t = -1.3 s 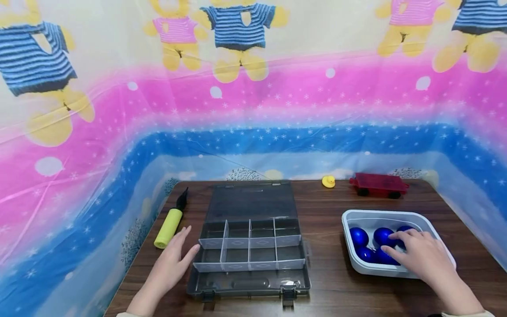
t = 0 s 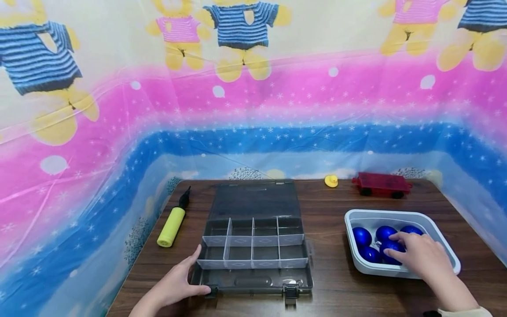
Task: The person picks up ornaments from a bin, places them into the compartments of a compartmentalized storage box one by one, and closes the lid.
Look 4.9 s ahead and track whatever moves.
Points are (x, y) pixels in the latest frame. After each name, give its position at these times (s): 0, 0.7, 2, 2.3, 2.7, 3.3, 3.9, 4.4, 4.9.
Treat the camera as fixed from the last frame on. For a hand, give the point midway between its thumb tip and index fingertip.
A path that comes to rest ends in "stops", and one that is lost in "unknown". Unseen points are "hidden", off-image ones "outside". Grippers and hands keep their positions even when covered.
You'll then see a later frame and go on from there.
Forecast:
blue ball ornament: (391, 252) (369, 228) (298, 220) (296, 221) (294, 223) (290, 226) stops
right hand: (374, 241) (357, 222) (288, 214) (286, 216) (284, 217) (288, 222) (318, 229) (354, 227) (348, 228)

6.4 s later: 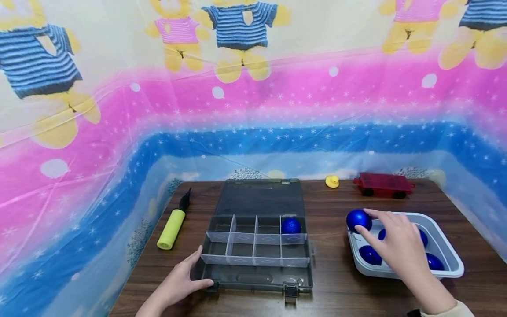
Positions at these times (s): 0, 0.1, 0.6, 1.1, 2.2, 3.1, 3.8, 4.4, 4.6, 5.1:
blue ball ornament: (359, 221) (350, 222) (314, 225) (298, 234) (295, 248) stops
right hand: (350, 215) (343, 216) (308, 219) (292, 228) (304, 232) (372, 227) (375, 232) (375, 233) (376, 233) (373, 228)

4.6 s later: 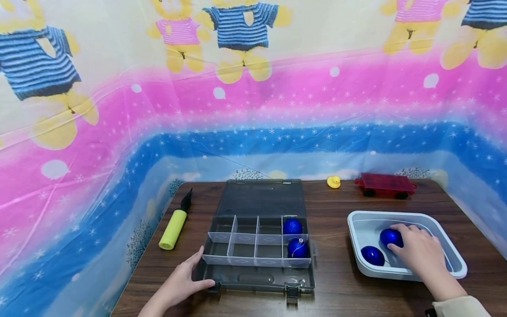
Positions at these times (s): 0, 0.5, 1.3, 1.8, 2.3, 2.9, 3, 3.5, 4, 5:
blue ball ornament: (391, 239) (388, 233) (361, 219) (331, 223) (308, 221) (282, 222) (279, 222) (272, 223) (268, 227) (268, 228)
right hand: (378, 234) (375, 229) (350, 218) (322, 221) (299, 219) (274, 218) (271, 219) (264, 219) (267, 221) (318, 215)

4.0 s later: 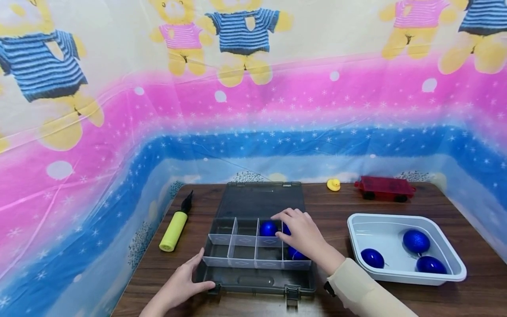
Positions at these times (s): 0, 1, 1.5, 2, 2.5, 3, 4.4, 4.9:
blue ball ornament: (416, 241) (416, 241) (416, 241) (416, 241) (413, 239) (413, 240) (377, 229) (351, 225)
right hand: (268, 223) (318, 217) (366, 222) (391, 227) (396, 233) (396, 234) (363, 225) (336, 221)

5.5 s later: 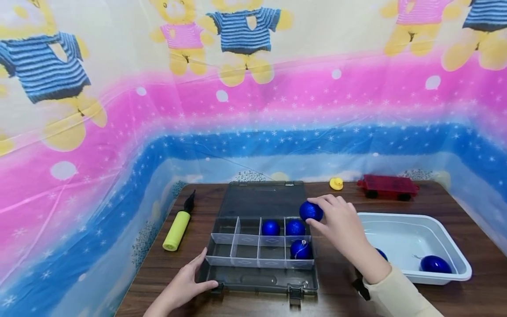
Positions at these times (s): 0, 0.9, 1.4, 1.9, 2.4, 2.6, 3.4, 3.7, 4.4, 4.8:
blue ball ornament: (311, 212) (256, 217) (249, 219) (251, 229) stops
right hand: (299, 208) (248, 211) (240, 213) (241, 215) (251, 217) (261, 219) (329, 219) (346, 223) (360, 241) (358, 247)

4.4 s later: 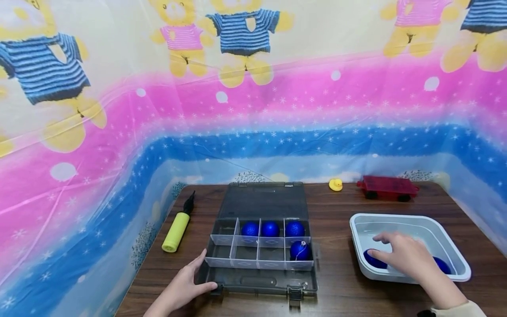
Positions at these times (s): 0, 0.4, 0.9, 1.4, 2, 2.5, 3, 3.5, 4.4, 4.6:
blue ball ornament: (375, 259) (374, 258) (375, 253) (368, 234) (326, 241) (297, 242) (280, 242) (274, 246) (269, 251) (269, 251)
right hand: (359, 242) (357, 248) (359, 243) (355, 227) (314, 234) (287, 235) (271, 236) (266, 238) (271, 241) (277, 241)

